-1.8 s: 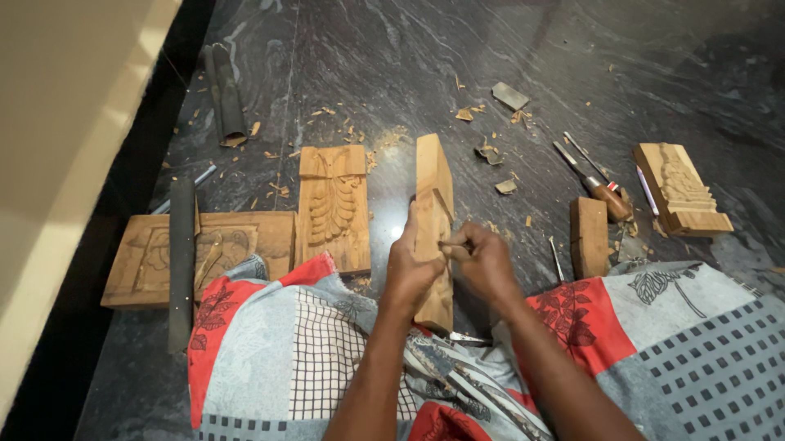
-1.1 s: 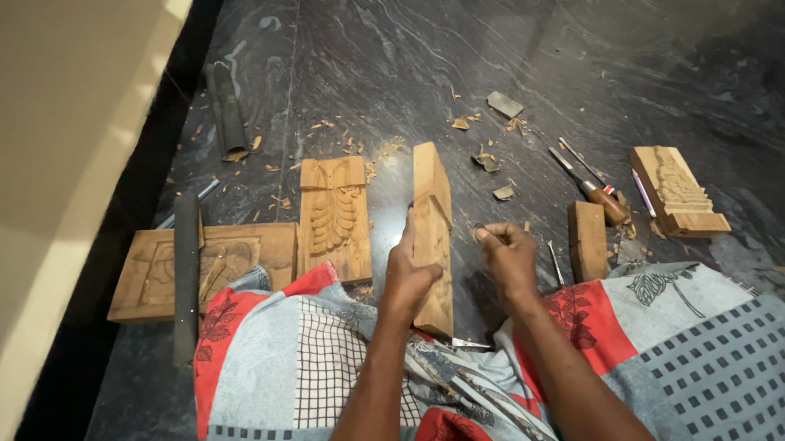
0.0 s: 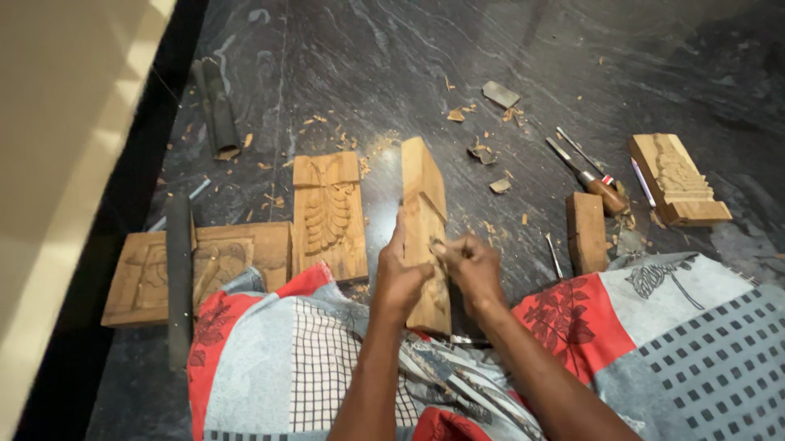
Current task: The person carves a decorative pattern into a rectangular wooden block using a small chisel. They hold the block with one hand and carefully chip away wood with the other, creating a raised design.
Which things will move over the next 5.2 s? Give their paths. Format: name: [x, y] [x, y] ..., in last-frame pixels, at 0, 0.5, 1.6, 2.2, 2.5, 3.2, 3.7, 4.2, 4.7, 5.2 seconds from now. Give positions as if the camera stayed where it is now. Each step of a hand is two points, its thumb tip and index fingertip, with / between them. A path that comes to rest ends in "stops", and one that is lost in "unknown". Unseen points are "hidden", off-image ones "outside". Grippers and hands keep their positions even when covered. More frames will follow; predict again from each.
wooden block with shallow carving and plain end: [424, 233] [424, 234] [423, 234] [425, 231] [423, 234] [425, 234] [422, 237] [420, 236] [430, 245] [431, 253]
small folded sandpaper piece: [437, 244] [439, 249] [436, 242] [437, 239] [445, 233] [439, 242] [441, 235] [438, 221] [460, 235] [435, 237]
left hand: [431, 267]/[406, 209] [431, 268]/[404, 210] [430, 270]/[405, 213] [430, 268]/[404, 210] [432, 268]/[409, 210] [435, 268]/[406, 211] [440, 268]/[401, 218] [442, 268]/[402, 221] [438, 261]/[407, 234] [412, 244]/[415, 249]
right hand: [436, 244]/[442, 246] [436, 248]/[440, 249] [436, 246]/[443, 250] [437, 247]/[443, 249] [446, 240]/[451, 241] [438, 239]/[447, 250] [447, 236]/[449, 244] [445, 224]/[447, 226] [458, 235]/[456, 239] [438, 243]/[442, 244]

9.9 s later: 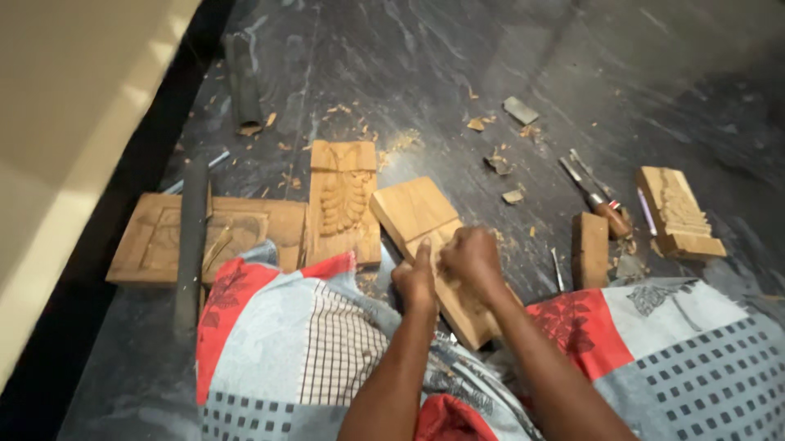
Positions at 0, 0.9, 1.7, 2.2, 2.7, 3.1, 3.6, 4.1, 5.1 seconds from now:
small folded sandpaper piece: hidden [469, 238] [446, 233] hidden hidden hidden hidden hidden [443, 230]
right hand: [441, 245]/[450, 245] [474, 231]/[469, 239] [448, 236]/[452, 234] [451, 235]/[450, 235] [452, 239]/[449, 239] [448, 240]/[453, 242] [448, 242]/[452, 242] [446, 246]/[451, 243] [446, 236]/[448, 234]

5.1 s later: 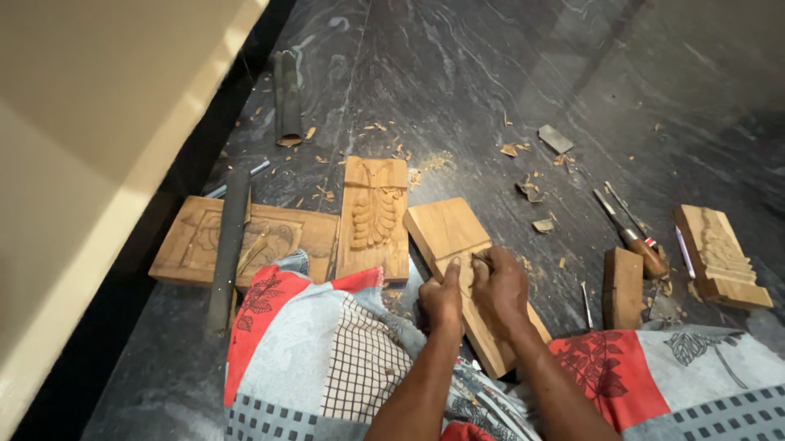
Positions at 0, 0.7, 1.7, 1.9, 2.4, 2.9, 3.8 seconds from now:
small folded sandpaper piece: [477, 257] hidden [507, 255] [491, 263] hidden hidden hidden
right hand: [480, 264]/[482, 262] [478, 272]/[482, 268] [507, 260]/[509, 256] [494, 265]/[497, 263] [482, 267]/[486, 262] [481, 264]/[482, 265] [479, 272]/[483, 274]

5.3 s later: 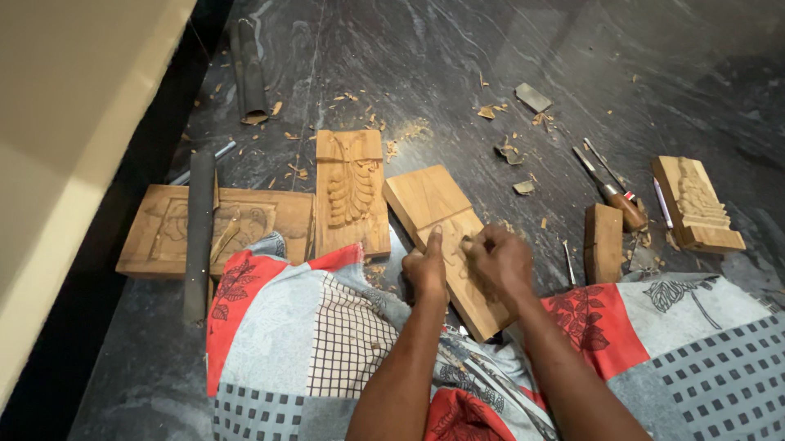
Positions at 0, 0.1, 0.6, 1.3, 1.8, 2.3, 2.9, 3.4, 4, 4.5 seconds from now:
right hand: [469, 246]/[478, 254] [462, 240]/[476, 247] [458, 241]/[469, 248] [458, 232]/[465, 234] [473, 230]/[476, 236] [456, 234]/[466, 238] [456, 237]/[464, 237] [451, 227]/[456, 228] [466, 240]/[470, 241] [457, 249]/[466, 251]

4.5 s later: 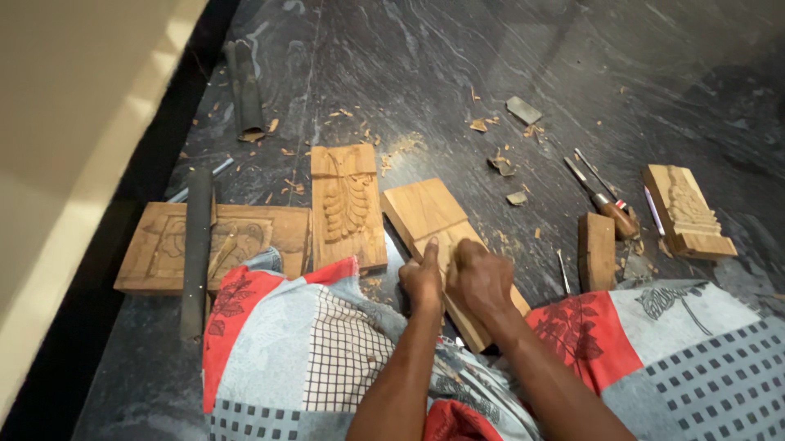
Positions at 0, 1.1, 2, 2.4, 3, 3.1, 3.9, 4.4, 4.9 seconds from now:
small folded sandpaper piece: hidden hidden [482, 229] [476, 242] [479, 243] [480, 241] [470, 246] stops
right hand: [451, 254]/[461, 257] [451, 249]/[460, 246] [480, 228]/[479, 233] [476, 246]/[469, 246] [477, 248]/[472, 252] [477, 242]/[471, 251] [467, 250]/[467, 256] [465, 252]/[465, 246] [462, 252]/[462, 249]

